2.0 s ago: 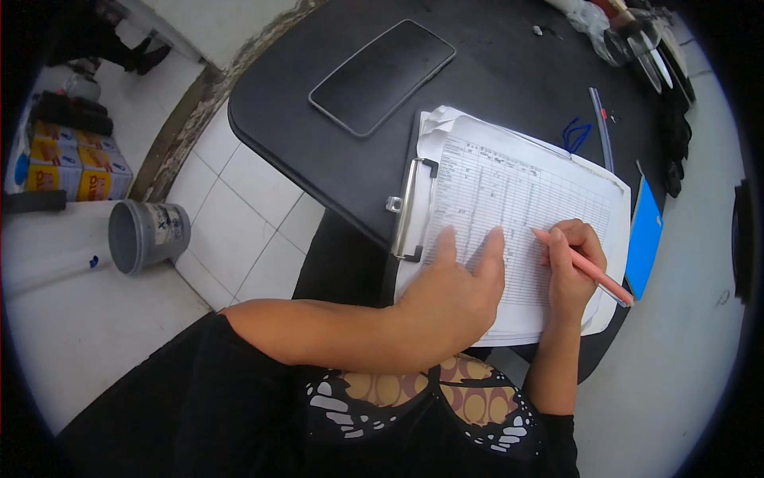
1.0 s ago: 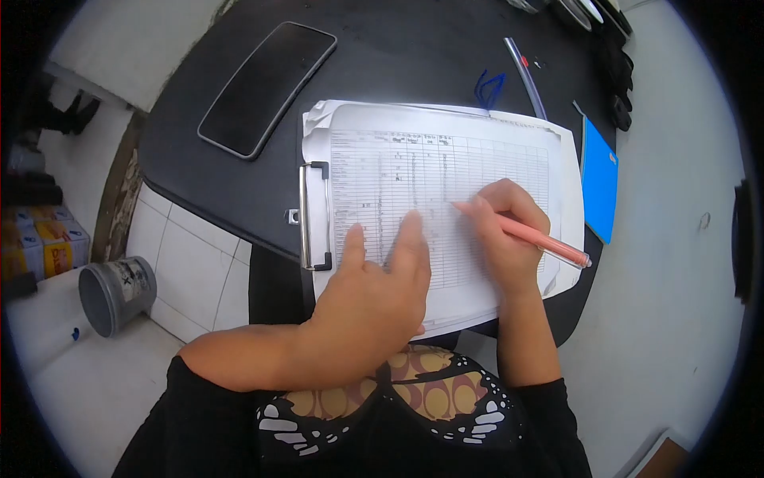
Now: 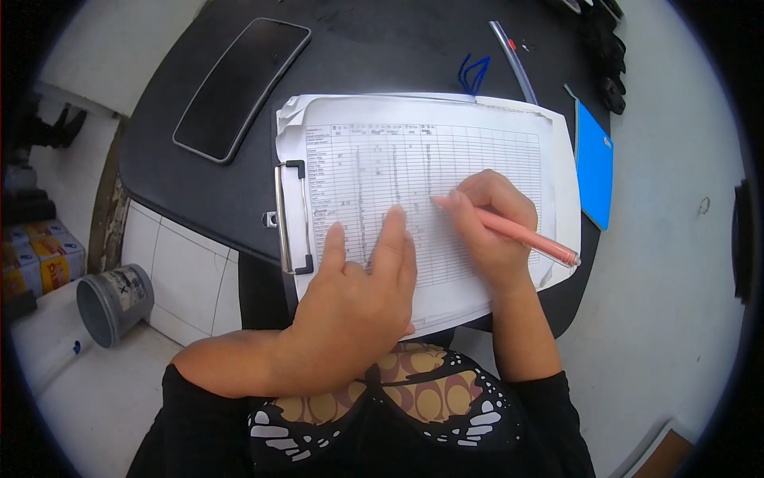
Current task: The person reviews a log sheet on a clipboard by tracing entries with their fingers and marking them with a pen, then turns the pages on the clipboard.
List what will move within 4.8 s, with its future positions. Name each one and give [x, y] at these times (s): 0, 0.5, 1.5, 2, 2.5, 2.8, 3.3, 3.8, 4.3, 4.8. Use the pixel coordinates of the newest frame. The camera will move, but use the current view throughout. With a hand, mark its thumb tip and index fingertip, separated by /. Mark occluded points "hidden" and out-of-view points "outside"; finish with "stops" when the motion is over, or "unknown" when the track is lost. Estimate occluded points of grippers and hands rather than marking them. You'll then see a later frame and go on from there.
right hand: [447, 197]/[463, 215] [446, 199]/[464, 215] [462, 194]/[471, 211] [455, 200]/[467, 215] [453, 201]/[465, 217] [450, 200]/[465, 217] [447, 201]/[464, 218] [457, 202]/[466, 217] [455, 203]/[469, 219] [450, 204]/[465, 221]

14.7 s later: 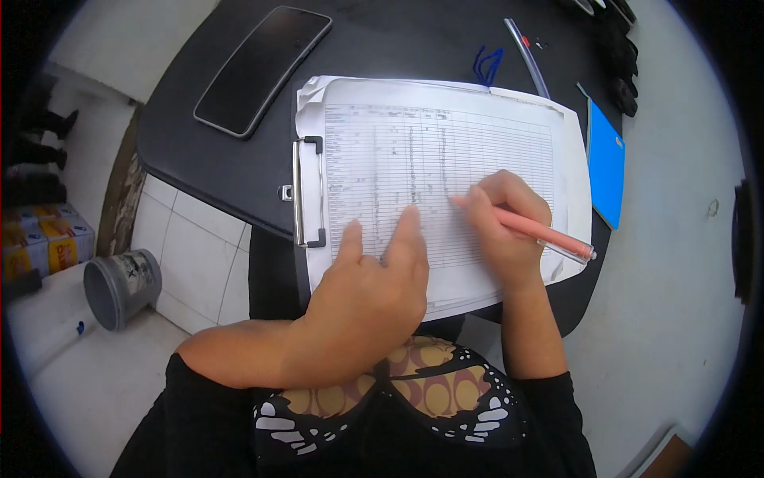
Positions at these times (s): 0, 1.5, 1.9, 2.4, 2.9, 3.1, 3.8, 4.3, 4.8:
pink pen: [524, 225] [526, 226] [545, 230] [528, 232] [523, 236] stops
right hand: [463, 195]/[480, 212] [466, 196]/[481, 215] [492, 200]/[499, 222] [473, 201]/[483, 221] [467, 204]/[480, 222] [466, 205]/[479, 222] [472, 207]/[484, 227] [463, 211]/[476, 228] [468, 206]/[481, 226]

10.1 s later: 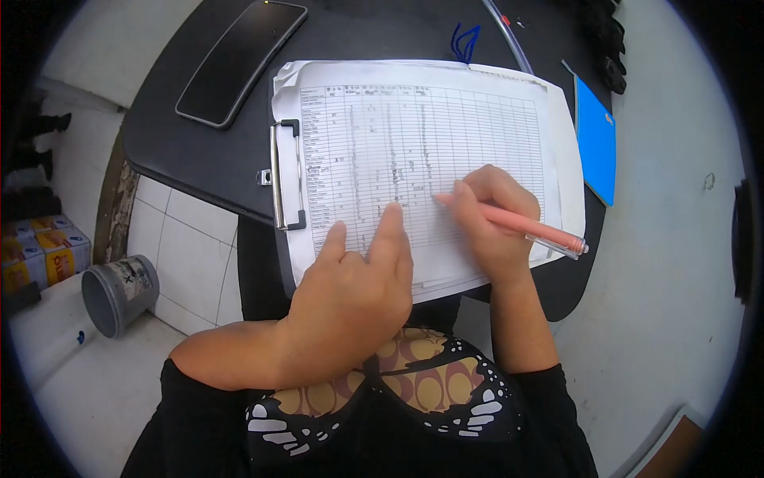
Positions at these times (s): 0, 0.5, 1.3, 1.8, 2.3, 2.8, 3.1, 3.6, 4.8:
pink pen: [512, 220] [513, 219] [514, 209] [523, 204] [514, 197] stops
right hand: [449, 190]/[463, 208] [450, 189]/[464, 202] [456, 193]/[462, 192] [465, 178]/[472, 192] [464, 170]/[469, 186] [467, 171]/[467, 185] [466, 170]/[468, 185] [464, 172]/[467, 186] [462, 175]/[466, 190]

